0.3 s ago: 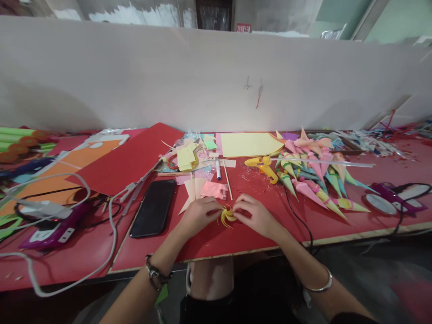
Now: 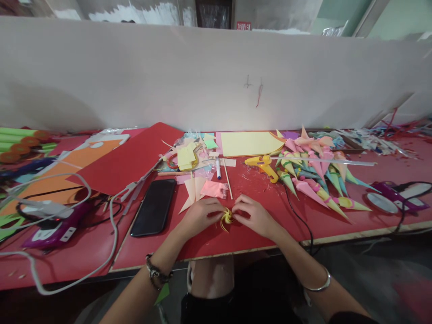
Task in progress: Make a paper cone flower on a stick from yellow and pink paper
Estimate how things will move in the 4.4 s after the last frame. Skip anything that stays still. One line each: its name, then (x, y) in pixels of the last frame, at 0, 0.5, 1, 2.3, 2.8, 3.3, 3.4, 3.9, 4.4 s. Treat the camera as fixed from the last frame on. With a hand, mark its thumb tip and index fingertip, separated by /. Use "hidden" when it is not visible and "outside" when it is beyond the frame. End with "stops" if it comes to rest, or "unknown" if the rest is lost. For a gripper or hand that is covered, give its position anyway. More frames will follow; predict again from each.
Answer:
left hand: (223, 214)/(227, 214) (222, 214)/(225, 215) (223, 214)/(226, 216) (229, 236)/(228, 197) (233, 231)/(235, 198) (231, 228)/(233, 199) (231, 228)/(232, 199) (231, 222)/(226, 190) (230, 226)/(224, 189)

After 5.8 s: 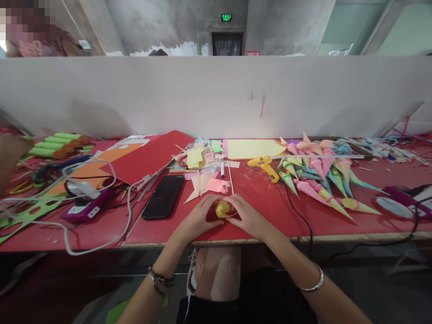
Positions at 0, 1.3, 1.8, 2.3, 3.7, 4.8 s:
pale pink paper cone: (205, 179) (205, 179) (203, 178) (191, 160) (236, 174) (226, 182)
left hand: (223, 221)/(223, 200) (196, 180)/(193, 174) (202, 183)/(199, 172) (189, 164)/(194, 165) (232, 182)/(230, 174) (225, 185)/(222, 179)
right hand: (227, 218)/(220, 202) (227, 217)/(225, 196) (227, 217)/(225, 195) (227, 217)/(224, 196) (235, 182)/(231, 174) (241, 186)/(234, 181)

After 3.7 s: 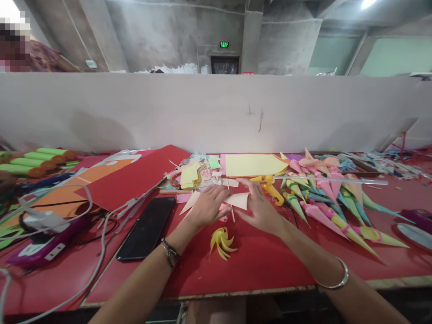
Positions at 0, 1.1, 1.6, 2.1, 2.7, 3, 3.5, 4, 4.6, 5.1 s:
pale pink paper cone: (238, 201) (226, 208) (223, 209) (223, 209) (224, 208) (226, 208) (230, 203) (226, 191) (218, 192) (219, 189)
yellow hot glue gun: (267, 184) (267, 184) (267, 184) (267, 184) (266, 183) (264, 183) (263, 180) (272, 169) (264, 175) (261, 182)
left hand: (233, 210)/(231, 198) (225, 210)/(221, 203) (185, 207)/(183, 193) (172, 209)/(162, 192) (220, 218)/(224, 204) (218, 215)/(225, 206) (225, 208)/(228, 203) (225, 198)/(219, 193) (220, 193)/(216, 196) (220, 193)/(220, 192)
right hand: (237, 209)/(232, 199) (244, 214)/(235, 207) (242, 213)/(233, 208) (254, 200)/(260, 204) (268, 196)/(278, 189) (270, 194)/(273, 192) (270, 190)/(270, 186) (272, 180)/(273, 176) (262, 185)/(264, 186) (255, 193)/(259, 190)

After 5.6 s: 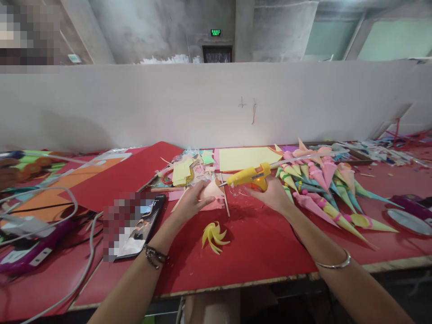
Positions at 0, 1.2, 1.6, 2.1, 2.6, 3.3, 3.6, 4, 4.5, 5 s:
yellow hot glue gun: (251, 176) (241, 184) (239, 187) (240, 185) (243, 181) (246, 178) stops
left hand: (215, 197)/(211, 192) (210, 192)/(208, 192) (206, 193)/(204, 198) (206, 191)/(201, 198) (206, 191)/(201, 198) (212, 195)/(208, 194) (216, 199)/(211, 193) (216, 198)/(210, 193) (216, 196)/(211, 192) (216, 195)/(210, 186)
right hand: (247, 189)/(251, 185) (241, 196)/(244, 192) (244, 199)/(245, 197) (249, 196)/(247, 193) (251, 192)/(248, 186) (247, 187)/(249, 175) stops

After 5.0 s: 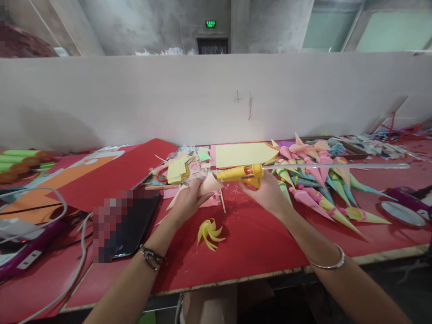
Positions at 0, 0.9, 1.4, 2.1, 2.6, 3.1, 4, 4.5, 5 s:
pale pink paper cone: (210, 184) (205, 182) (204, 186) (204, 186) (204, 186) (204, 186) (205, 184) (208, 189) (216, 206)
yellow hot glue gun: (243, 174) (240, 173) (238, 178) (239, 176) (241, 174) (239, 177) (249, 166) (256, 169) (256, 173)
left hand: (211, 192)/(205, 184) (204, 189)/(205, 182) (198, 188)/(198, 184) (198, 185)/(193, 183) (197, 186)/(194, 184) (196, 189)/(196, 184) (197, 191)/(199, 184) (202, 197)/(202, 191) (129, 219)/(130, 202)
right hand: (242, 183)/(243, 174) (240, 189)/(243, 182) (245, 192)/(241, 185) (249, 188)/(244, 180) (250, 185)/(243, 173) (245, 187)/(240, 173) (251, 178)/(251, 167) (258, 177)/(261, 173) (258, 179)/(260, 177)

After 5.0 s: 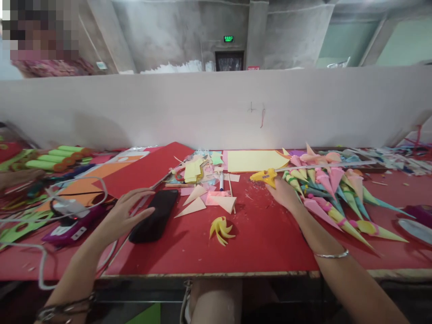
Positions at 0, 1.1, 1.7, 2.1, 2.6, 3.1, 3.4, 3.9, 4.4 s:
yellow curled paper flower: (221, 229) (221, 229) (221, 229) (221, 229) (221, 229) (218, 230) (221, 227) (233, 220) (238, 213)
pale pink paper cone: (227, 204) (227, 204) (227, 204) (227, 204) (227, 204) (230, 204) (233, 204) (236, 204) (236, 202)
left hand: (155, 207)/(155, 194) (150, 232)/(145, 212) (149, 231)/(148, 212) (151, 231)/(148, 211) (151, 210)/(151, 198) (216, 199)/(225, 192) (218, 198)/(223, 198) (219, 202)/(225, 198) (220, 204)/(226, 196)
right hand: (267, 184)/(269, 182) (268, 189)/(271, 187) (269, 189)/(271, 188) (269, 190)/(271, 187) (277, 198)/(280, 189) (220, 227)/(213, 223) (221, 223)/(217, 225) (237, 218)/(234, 220) (245, 208)/(241, 210)

